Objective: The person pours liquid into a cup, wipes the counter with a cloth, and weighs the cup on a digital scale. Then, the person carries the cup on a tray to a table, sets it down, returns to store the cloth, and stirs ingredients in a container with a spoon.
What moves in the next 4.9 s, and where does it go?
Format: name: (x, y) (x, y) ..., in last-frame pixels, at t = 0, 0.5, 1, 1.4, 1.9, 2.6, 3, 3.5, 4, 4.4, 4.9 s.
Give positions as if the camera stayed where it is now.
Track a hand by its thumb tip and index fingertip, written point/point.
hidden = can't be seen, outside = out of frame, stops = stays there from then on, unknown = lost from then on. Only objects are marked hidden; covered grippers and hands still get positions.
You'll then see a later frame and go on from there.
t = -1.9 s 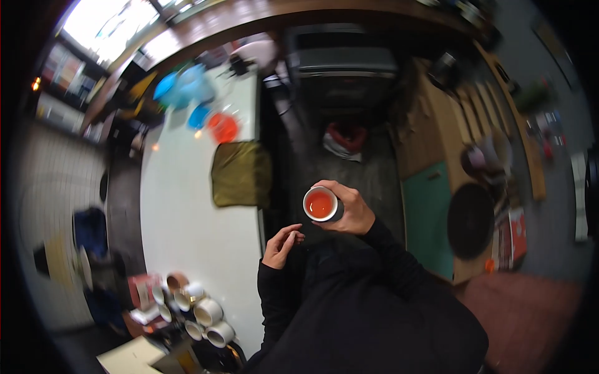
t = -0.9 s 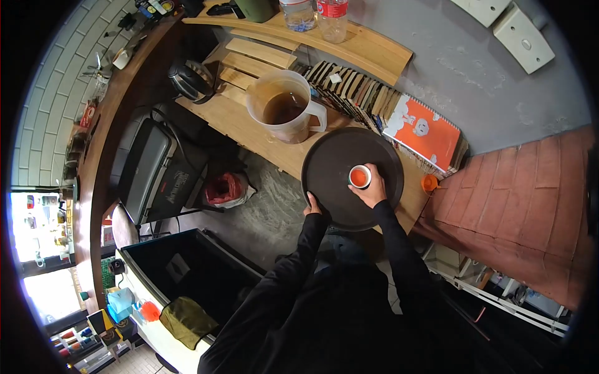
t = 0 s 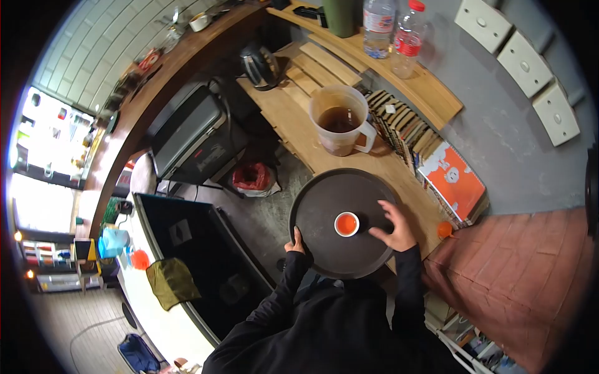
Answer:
small paper cup: (346, 224) (290, 259) (280, 354) outside outside outside outside outside outside outside outside
round dark serving tray: (344, 223) (290, 260) (279, 358) outside outside outside outside outside outside outside outside
left hand: (296, 227)/(304, 241) (256, 281)/(269, 282) (272, 372)/(285, 368) outside outside outside outside outside outside outside outside
right hand: (371, 230)/(383, 200) (323, 229)/(319, 207) (281, 325)/(266, 313) outside outside outside outside outside outside outside outside

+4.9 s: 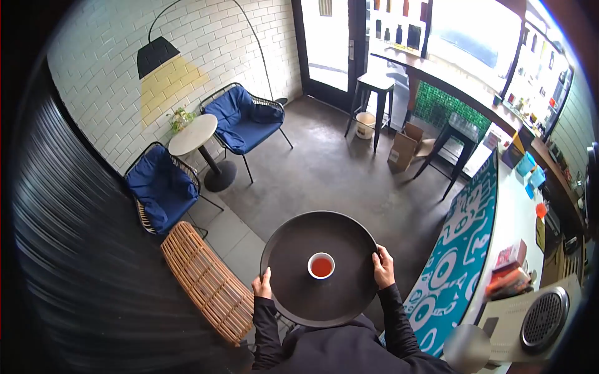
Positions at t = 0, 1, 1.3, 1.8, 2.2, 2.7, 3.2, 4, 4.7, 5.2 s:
small paper cup: (321, 266) (218, 148) (199, 136) (175, 120) (169, 119) (174, 133) (176, 136) (176, 136) (176, 136) hidden
round dark serving tray: (320, 268) (217, 149) (197, 137) (186, 140) (180, 155) (176, 160) (178, 162) (170, 152) (210, 165) (274, 196)
left hand: (266, 269)/(271, 274) (191, 173)/(198, 181) (177, 164)/(185, 169) (165, 153)/(172, 159) (165, 165)/(169, 175) (162, 164)/(169, 176) (164, 167)/(172, 177) (161, 159)/(167, 168) (236, 161)/(236, 170) (297, 172)/(303, 179)
right hand: (373, 253)/(372, 247) (235, 127)/(236, 119) (211, 117)/(211, 108) (177, 123)/(173, 116) (169, 121)/(166, 117) (174, 135)/(173, 131) (175, 138)/(174, 134) (176, 129)/(177, 129) (183, 166)/(187, 169) (238, 223)/(239, 222)

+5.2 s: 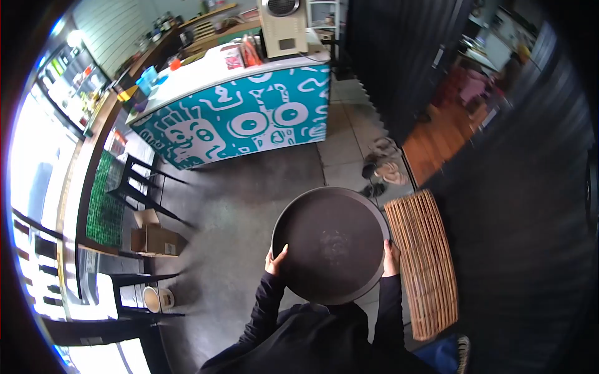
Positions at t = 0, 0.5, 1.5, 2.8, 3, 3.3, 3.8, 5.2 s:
round dark serving tray: (330, 245) (334, 123) (378, 40) (329, 16) (317, 14) (301, 11) (277, 15) (241, 32)
left hand: (285, 248)/(285, 240) (293, 133)/(295, 130) (353, 41)/(354, 43) (317, 19)/(316, 21) (308, 19)/(306, 20) (296, 18)/(294, 21) (267, 22)/(266, 24) (229, 35)/(227, 38)
right hand: (386, 240)/(383, 247) (382, 126)/(378, 130) (404, 43)/(402, 47) (341, 15)/(340, 17) (327, 12)/(326, 14) (307, 7)/(305, 9) (284, 13)/(283, 14) (257, 31)/(258, 30)

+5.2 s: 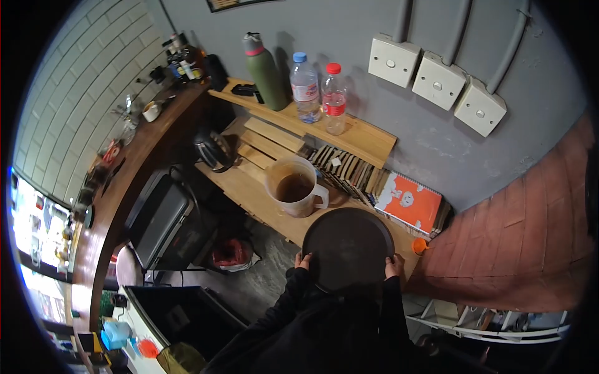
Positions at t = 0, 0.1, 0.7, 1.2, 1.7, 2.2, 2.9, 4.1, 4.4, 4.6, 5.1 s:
olive green cloth: (181, 358) (181, 358) (181, 358) (181, 358) (181, 358) (181, 358) (181, 358) outside outside outside outside
left hand: (309, 252)/(304, 249) (309, 250)/(304, 250) (306, 253)/(300, 251) (279, 275)/(275, 270) (225, 325)/(223, 321) outside outside outside outside outside outside
right hand: (387, 258)/(391, 253) (386, 260)/(392, 254) (388, 259)/(392, 253) (342, 231)/(339, 232) (240, 299)/(241, 301) (195, 358)/(198, 360) (174, 356)/(170, 355) (156, 372)/(155, 369) (151, 370)/(148, 367) (150, 373)/(147, 372) outside

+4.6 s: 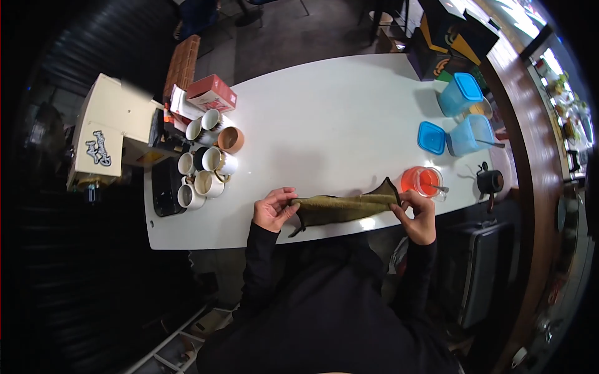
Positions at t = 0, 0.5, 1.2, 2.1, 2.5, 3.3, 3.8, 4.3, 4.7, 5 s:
olive green cloth: (344, 208) (335, 211) (331, 201) (347, 115) (349, 106) (350, 224) (403, 326) (411, 358) (410, 370) outside
left hand: (296, 206)/(295, 194) (271, 193)/(269, 191) (323, 214)/(327, 193) (341, 117)/(345, 99) (343, 110)/(346, 93) (339, 236)/(344, 224) (403, 328)/(407, 321) (418, 350)/(423, 347) (416, 355)/(419, 355) (416, 368)/(419, 369)
right hand: (393, 209)/(398, 206) (381, 229)/(387, 224) (325, 216)/(333, 195) (345, 119)/(351, 102) (346, 114)/(352, 98) (357, 248)/(357, 237) (403, 337)/(410, 331) (405, 371)/(405, 373) outside outside

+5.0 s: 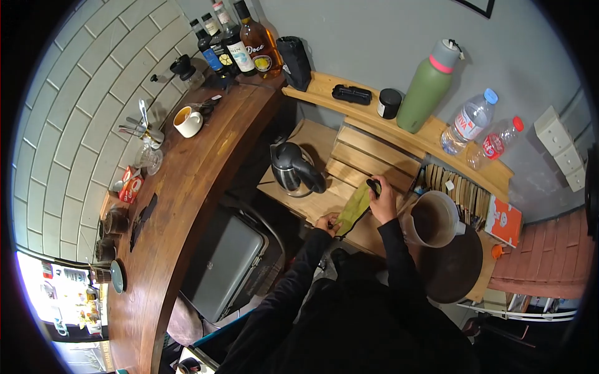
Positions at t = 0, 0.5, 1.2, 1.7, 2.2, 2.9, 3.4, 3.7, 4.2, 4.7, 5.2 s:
olive green cloth: (355, 208) (367, 183) (374, 181) (383, 161) (384, 160) (384, 160) (384, 160) (384, 160) hidden hidden hidden
left hand: (342, 225)/(340, 215) (356, 185)/(360, 180) (368, 185)/(366, 174) (370, 172)/(365, 157) (367, 184)/(363, 168) (346, 212)/(344, 200) (255, 300)/(256, 292) (254, 352)/(255, 346) outside outside outside
right hand: (371, 190)/(374, 178) (375, 175)/(374, 160) (377, 194)/(387, 187) (384, 172)/(386, 168) (386, 170)/(397, 170) (352, 205)/(353, 203) (261, 270)/(261, 270) (249, 326)/(249, 325) outside outside outside

